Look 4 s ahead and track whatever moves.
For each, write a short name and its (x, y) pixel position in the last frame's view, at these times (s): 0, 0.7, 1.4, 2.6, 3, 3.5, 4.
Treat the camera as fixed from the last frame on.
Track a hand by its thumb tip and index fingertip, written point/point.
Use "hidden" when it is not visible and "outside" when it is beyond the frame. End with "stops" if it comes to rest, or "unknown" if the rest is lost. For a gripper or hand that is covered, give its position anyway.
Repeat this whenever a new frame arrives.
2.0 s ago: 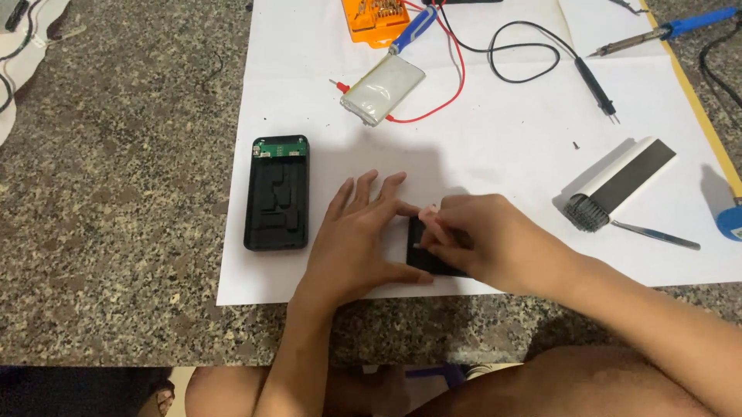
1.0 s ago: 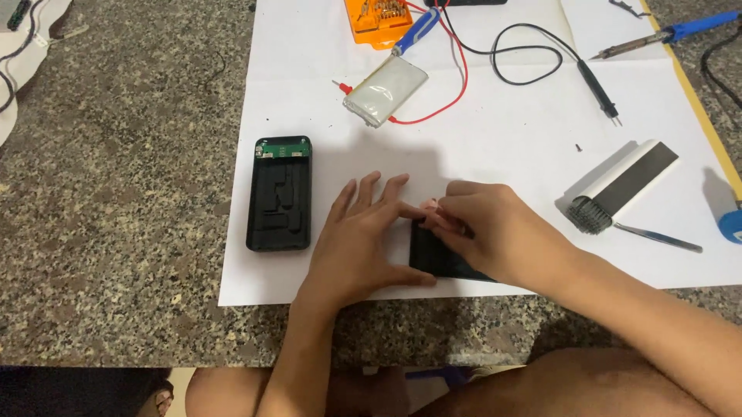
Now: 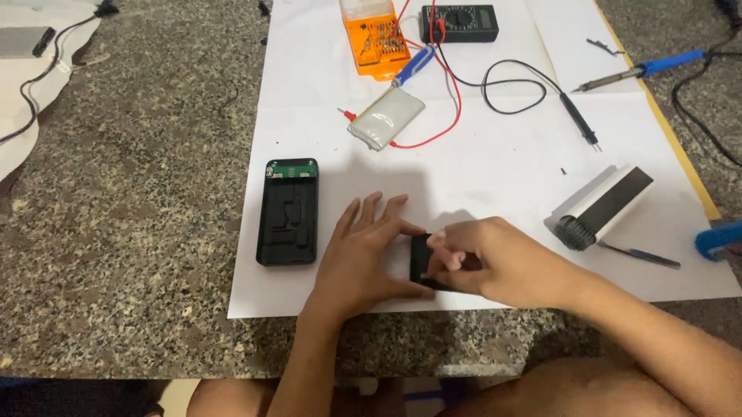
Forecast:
small pink cleaning tool: (444, 251) (450, 228) (452, 224) (431, 250) (453, 231) (448, 254) (450, 263)
left hand: (429, 299)/(419, 236) (425, 300)/(422, 237) (424, 299)/(420, 232) (406, 295)/(407, 231) (427, 294)/(424, 229) (429, 299)/(427, 234) (427, 301)/(421, 237)
right hand: (450, 275)/(466, 271) (439, 240)/(468, 250) (438, 241)/(458, 249) (417, 264)/(417, 269) (449, 244)/(466, 247) (452, 276)/(476, 273) (455, 286)/(446, 295)

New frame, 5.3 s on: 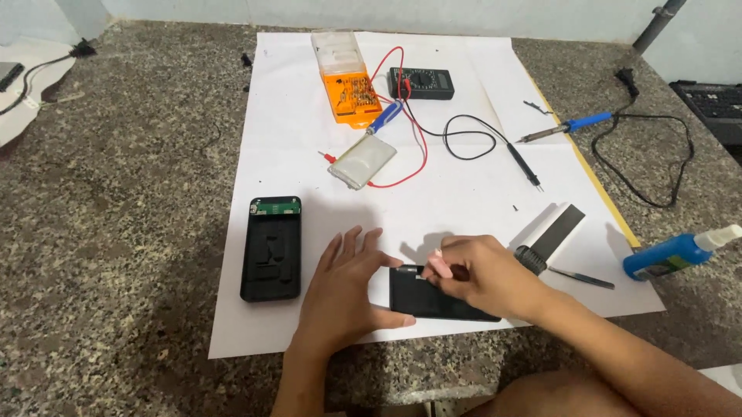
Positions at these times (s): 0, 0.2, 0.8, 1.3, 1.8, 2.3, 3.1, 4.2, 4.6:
small pink cleaning tool: (439, 265) (438, 286) (444, 277) (446, 261) (451, 275) (442, 284) (431, 273) (425, 287) (423, 279)
right hand: (430, 279)/(442, 286) (441, 308)/(428, 312) (449, 295)/(435, 298) (437, 279)/(462, 279) (445, 307)/(441, 312) (438, 306)/(434, 310) (427, 295)/(452, 301) (428, 312)/(418, 317) (423, 301)/(426, 305)

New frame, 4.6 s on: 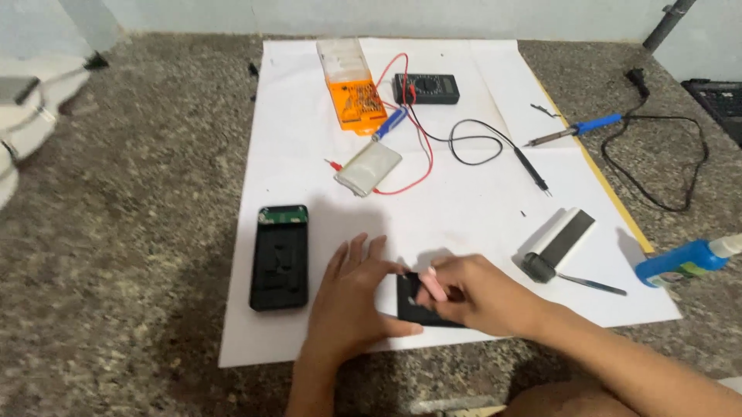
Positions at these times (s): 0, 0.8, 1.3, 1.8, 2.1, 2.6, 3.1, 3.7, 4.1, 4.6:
black plastic power bank cover: (448, 301) (452, 304) (447, 301) (448, 297) (441, 280) stops
small pink cleaning tool: (432, 285) (455, 271) (454, 305) (457, 296) (452, 239) (448, 267) (447, 269) (444, 279) (445, 264) (440, 255)
left hand: (414, 336)/(402, 270) (423, 331)/(412, 270) (426, 329)/(411, 270) (432, 323)/(412, 266) (424, 305)/(398, 255) stops
right hand: (433, 307)/(436, 311) (441, 284)/(469, 287) (451, 315)/(468, 320) (449, 316)/(465, 320) (441, 263)/(449, 269) (443, 275)/(437, 281) (444, 280)/(456, 285) (432, 286)/(450, 297) (437, 270)/(435, 284) (437, 259)/(431, 267)

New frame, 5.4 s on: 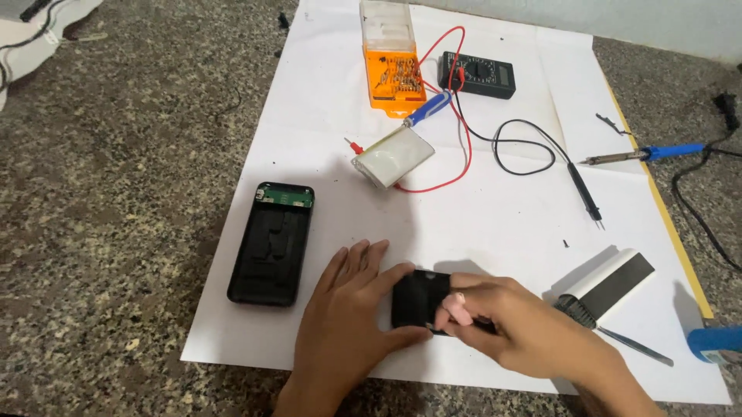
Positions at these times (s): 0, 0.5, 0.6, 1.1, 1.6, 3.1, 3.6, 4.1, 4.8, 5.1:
small pink cleaning tool: (457, 309) (450, 302) (452, 303) (444, 303) (442, 309) (432, 304) (430, 302) (432, 297) (433, 285) (419, 309)
left hand: (426, 332)/(411, 267) (426, 333)/(411, 269) (425, 332)/(411, 268) (428, 331)/(411, 267) (427, 333)/(410, 268) (417, 341)/(405, 271) stops
right hand: (446, 318)/(463, 326) (440, 315)/(455, 328) (437, 320)/(457, 331) (438, 315)/(460, 327) (434, 318)/(459, 328) (424, 315)/(449, 327) (419, 317)/(449, 324) (419, 307)/(447, 319) (418, 293)/(447, 310) (407, 322)/(435, 337)

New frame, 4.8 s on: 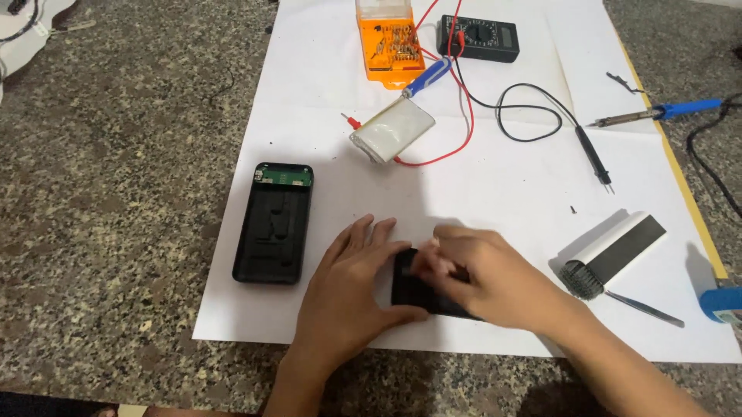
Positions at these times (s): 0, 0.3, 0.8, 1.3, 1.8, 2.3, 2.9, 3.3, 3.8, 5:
small pink cleaning tool: (435, 257) (422, 281) (424, 276) (421, 278) (430, 269) (440, 263) (440, 278) (431, 264) (449, 276) (460, 257)
right hand: (420, 265)/(450, 281) (410, 294)/(438, 308) (413, 286)/(433, 305) (410, 287)/(446, 305) (418, 281)/(444, 291) (428, 274)/(454, 284) (430, 289)/(456, 296) (418, 266)/(443, 284) (442, 284)/(462, 295) (449, 266)/(457, 279)

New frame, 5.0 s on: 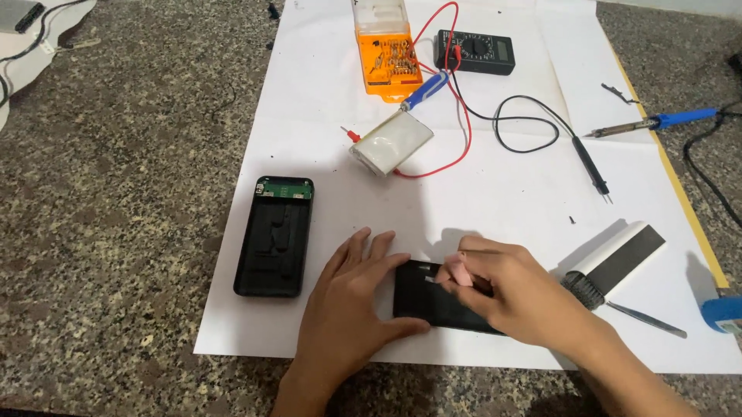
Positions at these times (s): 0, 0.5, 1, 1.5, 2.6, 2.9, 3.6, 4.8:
black plastic power bank cover: (451, 298) (450, 278) (705, 304) (625, 300) (445, 301) stops
small pink cleaning tool: (458, 270) (587, 202) (645, 186) (650, 187) (463, 290) (470, 271) (466, 283) (459, 287)
left hand: (427, 326)/(407, 256) (426, 309)/(399, 249) (550, 351)/(532, 268) (552, 354)/(496, 260) (426, 331)/(413, 259) stops
right hand: (447, 279)/(456, 293) (535, 225)/(539, 239) (598, 178)/(599, 174) (602, 178)/(603, 173) (450, 297)/(453, 313) (456, 278)/(462, 290) (455, 288)/(451, 297) (447, 294)/(460, 310)

